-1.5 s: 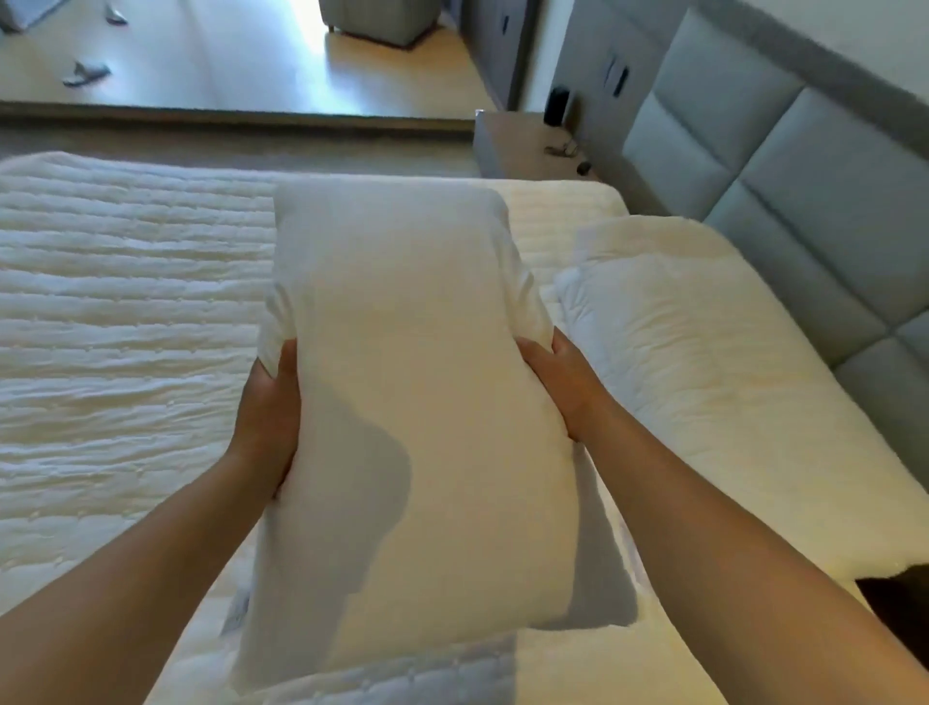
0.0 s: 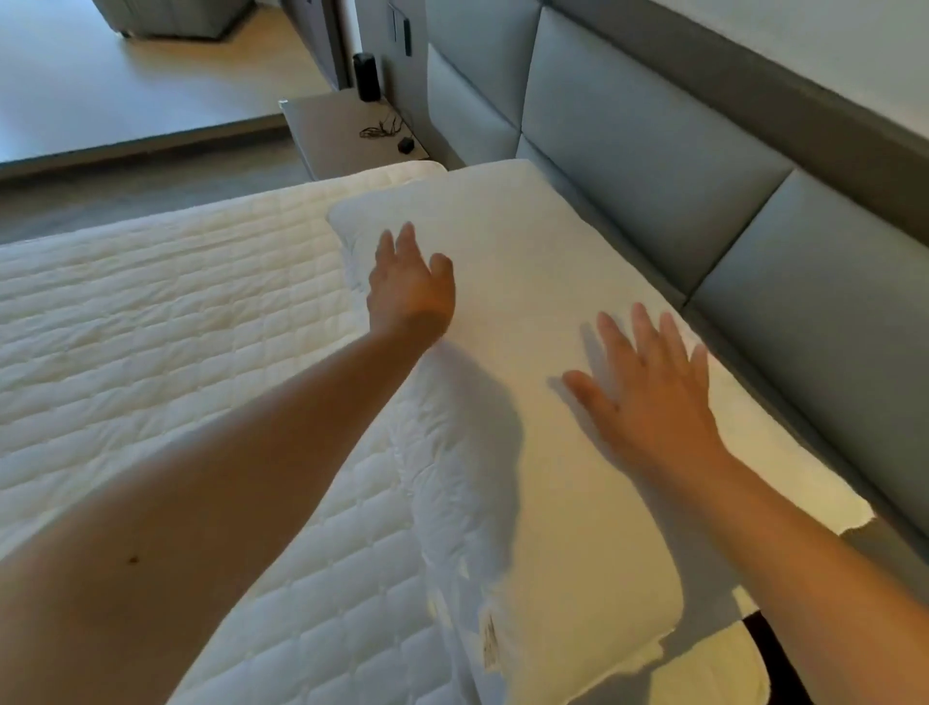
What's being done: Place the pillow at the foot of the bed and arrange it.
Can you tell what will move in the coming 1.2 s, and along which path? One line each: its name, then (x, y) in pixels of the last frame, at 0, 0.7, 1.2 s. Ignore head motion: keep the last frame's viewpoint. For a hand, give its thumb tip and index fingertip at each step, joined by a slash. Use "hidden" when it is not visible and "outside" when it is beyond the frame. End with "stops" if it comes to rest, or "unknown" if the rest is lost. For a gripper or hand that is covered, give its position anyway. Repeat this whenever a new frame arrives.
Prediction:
left hand: (433, 249)/(404, 222) (528, 299)/(520, 270) (526, 306)/(517, 274)
right hand: (574, 368)/(602, 315) (524, 422)/(540, 396) (525, 427)/(539, 398)

